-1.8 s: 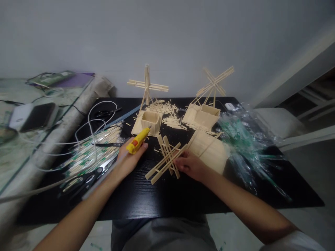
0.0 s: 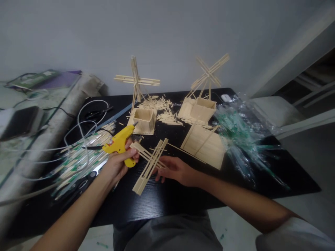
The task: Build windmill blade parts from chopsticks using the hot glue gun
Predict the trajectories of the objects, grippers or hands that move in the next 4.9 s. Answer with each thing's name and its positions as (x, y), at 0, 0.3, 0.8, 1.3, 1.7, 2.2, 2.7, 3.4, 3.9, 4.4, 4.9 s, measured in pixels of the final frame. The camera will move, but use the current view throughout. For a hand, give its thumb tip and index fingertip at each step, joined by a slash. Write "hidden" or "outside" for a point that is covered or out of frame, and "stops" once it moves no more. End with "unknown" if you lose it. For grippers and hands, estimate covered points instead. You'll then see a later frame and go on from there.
yellow hot glue gun: (120, 142) (121, 136) (135, 109) (145, 107) (146, 112) (143, 110) stops
cross-shaped chopstick windmill blade assembly: (152, 161) (153, 163) (154, 169) (152, 172) (152, 172) (158, 200) (158, 197) (168, 163) (155, 159) (153, 163) (153, 166)
single bare wooden chopstick: (186, 153) (186, 153) (186, 153) (186, 153) (186, 153) (186, 153) (187, 153) (147, 128) (131, 116) (139, 127) (171, 169)
left hand: (139, 149)/(128, 149) (137, 139)/(132, 143) (140, 118)/(126, 116) (145, 112)/(136, 107) (142, 114)/(139, 109) (169, 144)/(168, 150) (170, 147)/(174, 146) (135, 135)/(134, 135) (124, 133)/(125, 132) (130, 138)/(132, 138) (154, 164)/(155, 164)
right hand: (157, 173)/(152, 168) (158, 178)/(154, 174) (163, 192)/(155, 180) (161, 194)/(154, 182) (161, 196)/(154, 181) (193, 227)/(163, 214) (189, 223)/(163, 207) (180, 194)/(165, 180) (159, 165)/(158, 167) (160, 166)/(160, 165) (163, 159)/(158, 162)

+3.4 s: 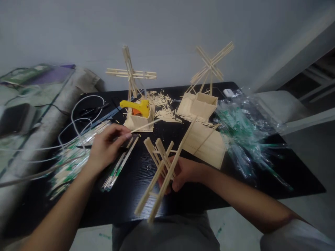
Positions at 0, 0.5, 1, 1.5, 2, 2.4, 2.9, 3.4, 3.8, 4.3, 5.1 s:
cross-shaped chopstick windmill blade assembly: (164, 165) (151, 159) (149, 163) stops
single bare wooden chopstick: (142, 127) (124, 114) (133, 126) (166, 170) (167, 152) (171, 151) (172, 153) (171, 153) (172, 153) (168, 149) (168, 152)
black plier-style cutter: (116, 145) (116, 145) (116, 145) (116, 145) (116, 145) (116, 145) (109, 148) (112, 148) (101, 139) (130, 140) (132, 144)
left hand: (130, 134)/(128, 133) (117, 132)/(119, 131) (124, 137)/(127, 137) (149, 164)/(150, 165) (119, 153)/(109, 137) (102, 169)/(97, 143) (104, 160)/(100, 145) (106, 158)/(109, 143) (107, 145)/(104, 139) (137, 144)/(135, 140) (132, 150)/(133, 145)
right hand: (175, 198)/(160, 182) (155, 165)/(154, 166) (156, 166)/(156, 165) (159, 160)/(154, 162) (164, 151)/(162, 155) (166, 148)/(164, 150) (166, 149)/(164, 150) (166, 149)/(163, 151) (166, 148)/(163, 151) (165, 147)/(160, 148) (164, 150)/(157, 150)

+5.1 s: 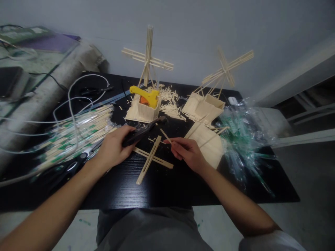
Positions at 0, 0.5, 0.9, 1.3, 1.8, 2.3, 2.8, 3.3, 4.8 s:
left hand: (135, 139)/(136, 134) (138, 139)/(138, 134) (138, 139)/(138, 135) (138, 140)/(138, 135) (139, 141)/(134, 139) (137, 138)/(132, 142) (138, 139)/(134, 141) (137, 143)/(135, 140) (136, 137)/(131, 145)
right hand: (170, 143)/(161, 143) (170, 144)/(161, 143) (170, 144)/(161, 144) (170, 144)/(160, 146) (169, 143)/(164, 149) (167, 147)/(168, 149) (166, 147)/(168, 150) (169, 151)/(167, 155) (171, 144)/(168, 155)

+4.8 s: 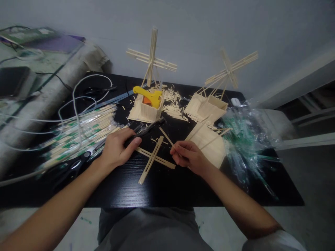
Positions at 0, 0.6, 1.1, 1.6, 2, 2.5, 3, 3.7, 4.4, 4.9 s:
cross-shaped chopstick windmill blade assembly: (153, 156) (153, 156) (153, 156) (153, 156) (153, 156) (153, 156) (153, 156) (153, 156) (154, 157) (158, 151)
single bare wooden chopstick: (174, 147) (176, 151) (175, 150) (174, 146) (176, 153) (172, 143) (168, 152) (168, 142) (148, 138) (133, 138)
black plier-style cutter: (143, 132) (146, 132) (147, 132) (140, 123) (132, 119) (136, 124) (133, 122) (134, 122) (102, 107) (92, 106)
left hand: (140, 137)/(134, 144) (143, 139)/(135, 130) (144, 140)/(135, 135) (136, 130)/(131, 144) (131, 122)/(134, 141) (143, 138)/(140, 144) (141, 135)/(138, 138) (139, 131)/(136, 131) (129, 122)/(120, 128) (120, 114)/(110, 125)
right hand: (174, 145)/(171, 155) (173, 145)/(171, 155) (173, 145)/(170, 155) (172, 145)/(171, 152) (177, 149)/(178, 148) (175, 145)/(178, 143) (172, 152)/(164, 151) (169, 148)/(168, 145) (159, 163)/(162, 154) (165, 152)/(169, 156)

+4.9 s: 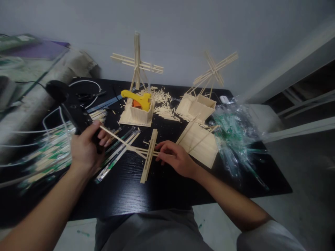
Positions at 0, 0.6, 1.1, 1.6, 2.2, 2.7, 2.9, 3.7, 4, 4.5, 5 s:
cross-shaped chopstick windmill blade assembly: (150, 153) (156, 139) (162, 132) (164, 131) (165, 129) (165, 130) (163, 131) (163, 136) (161, 139) (158, 141) (157, 141)
single bare wooden chopstick: (124, 142) (123, 131) (129, 132) (134, 131) (135, 131) (137, 130) (138, 130) (143, 133) (143, 136) (149, 139) (149, 140)
black plier-style cutter: (76, 114) (41, 120) (49, 139) (64, 126) (70, 126) (79, 121) (77, 117) (89, 117) (92, 118) (102, 122) (102, 122)
left hand: (107, 120)/(98, 132) (96, 121)/(89, 128) (102, 131)/(93, 136) (110, 128)/(101, 131) (113, 132)/(107, 134) (115, 129)/(109, 135) (111, 126)/(107, 130) (118, 129)/(116, 131) (119, 129)/(114, 138) (128, 133)/(125, 140) (128, 136)/(126, 137)
right hand: (157, 154)/(162, 158) (162, 148)/(167, 148) (162, 148)/(166, 144) (160, 153)/(165, 146) (160, 153)/(164, 144) (160, 154)/(162, 143) (172, 138)/(170, 133) (167, 143)/(167, 131) (165, 147)/(164, 133) (163, 148)/(163, 135) (163, 147)/(164, 138)

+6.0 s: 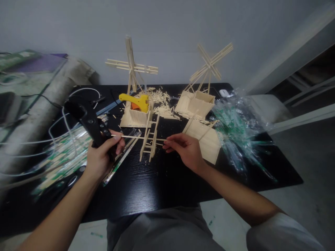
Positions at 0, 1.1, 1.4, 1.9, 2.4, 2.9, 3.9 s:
cross-shaped chopstick windmill blade assembly: (150, 138) (154, 137) (155, 138) stops
black plier-style cutter: (92, 125) (101, 127) (102, 127) stops
left hand: (123, 136)/(119, 136) (128, 136)/(125, 135) (128, 137)/(127, 136) stops
right hand: (165, 142)/(167, 140) (170, 136)/(172, 138) (173, 136)/(175, 140) (172, 134)/(176, 139) stops

